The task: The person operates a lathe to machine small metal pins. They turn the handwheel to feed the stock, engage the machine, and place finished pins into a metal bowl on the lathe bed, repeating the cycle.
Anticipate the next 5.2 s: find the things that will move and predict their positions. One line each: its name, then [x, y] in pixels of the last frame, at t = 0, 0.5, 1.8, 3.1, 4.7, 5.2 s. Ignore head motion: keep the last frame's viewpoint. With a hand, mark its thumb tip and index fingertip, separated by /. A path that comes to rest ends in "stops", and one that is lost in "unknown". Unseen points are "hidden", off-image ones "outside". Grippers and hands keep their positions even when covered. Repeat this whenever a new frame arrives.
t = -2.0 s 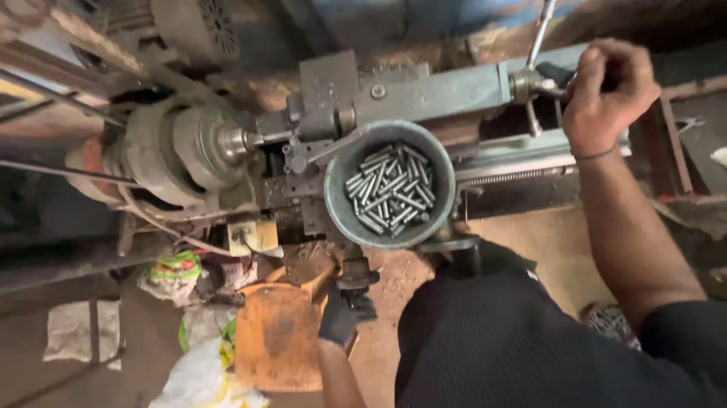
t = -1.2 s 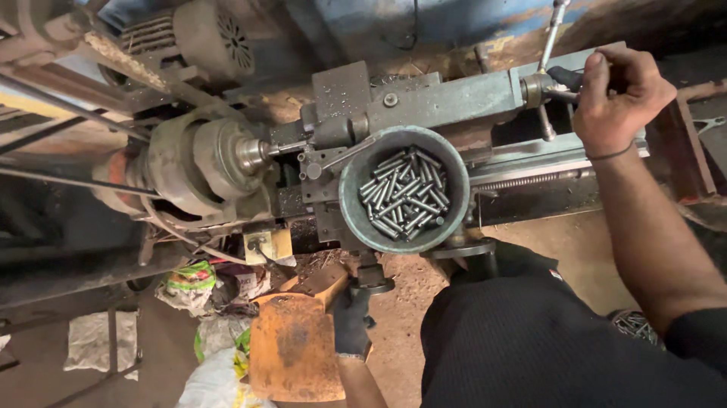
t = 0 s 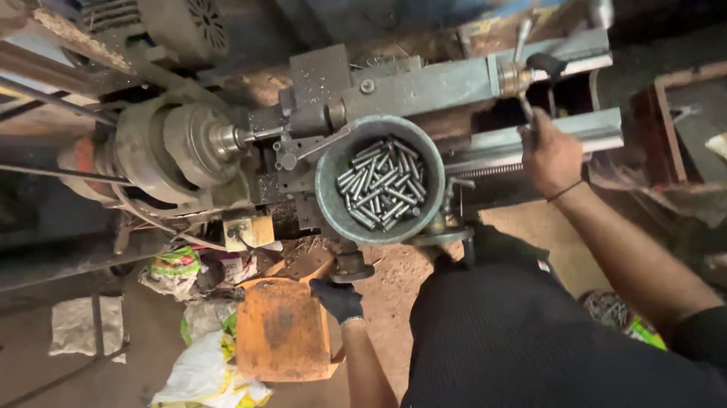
left hand: [304, 275]/[324, 260] [338, 230]/[327, 213] [262, 138]/[266, 134] [324, 266]/[329, 258] [347, 274]/[351, 274] [302, 265]/[287, 265]

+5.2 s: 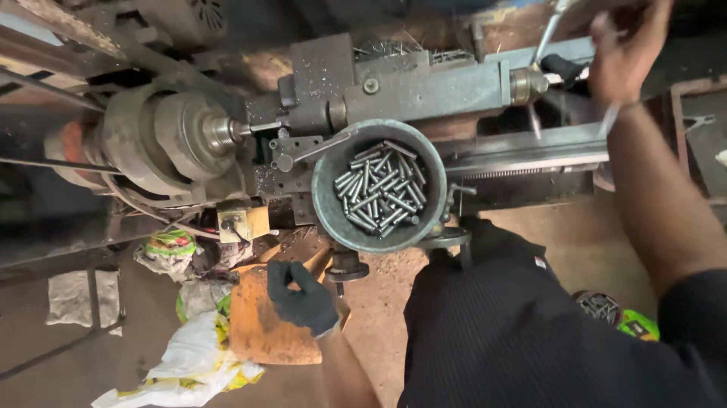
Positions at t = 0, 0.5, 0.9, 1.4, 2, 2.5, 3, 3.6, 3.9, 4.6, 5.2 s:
small steel pin: hidden hidden [343, 170] hidden hidden hidden [263, 126] stops
left hand: [295, 264]/[280, 264] [374, 185]/[372, 168] [347, 172]/[347, 157] [258, 126]/[269, 111] [259, 131]/[270, 120] [260, 140]/[258, 124] [317, 259]/[335, 264] [338, 275]/[343, 264] [346, 278]/[339, 268] [331, 264]/[332, 257] [318, 267]/[332, 255]

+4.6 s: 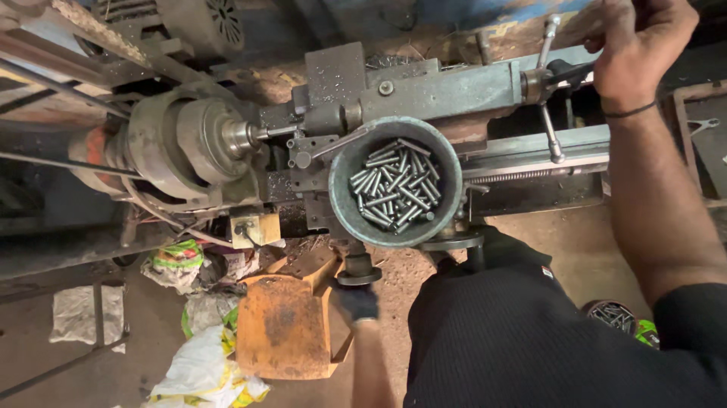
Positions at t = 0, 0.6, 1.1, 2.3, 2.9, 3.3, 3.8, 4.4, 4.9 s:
small steel pin: hidden hidden hidden [355, 180] [201, 119] [213, 93] hidden hidden [278, 132]
left hand: [342, 270]/[343, 263] [329, 274]/[343, 261] [392, 224]/[379, 205] [376, 197]/[384, 183] [212, 129]/[208, 108] [234, 102]/[236, 93] [274, 134]/[285, 127] [274, 135]/[285, 126] [286, 239]/[283, 234]
right hand: outside/[614, 3] [521, 107]/[530, 107] unknown

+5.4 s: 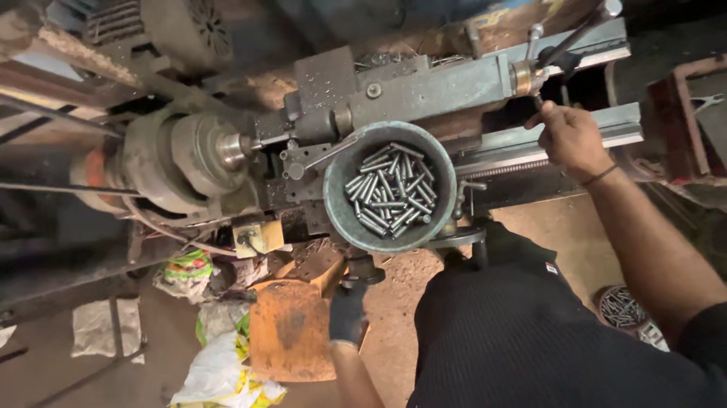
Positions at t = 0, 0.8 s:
left hand: [362, 273]/[376, 279] [375, 275]/[339, 271]

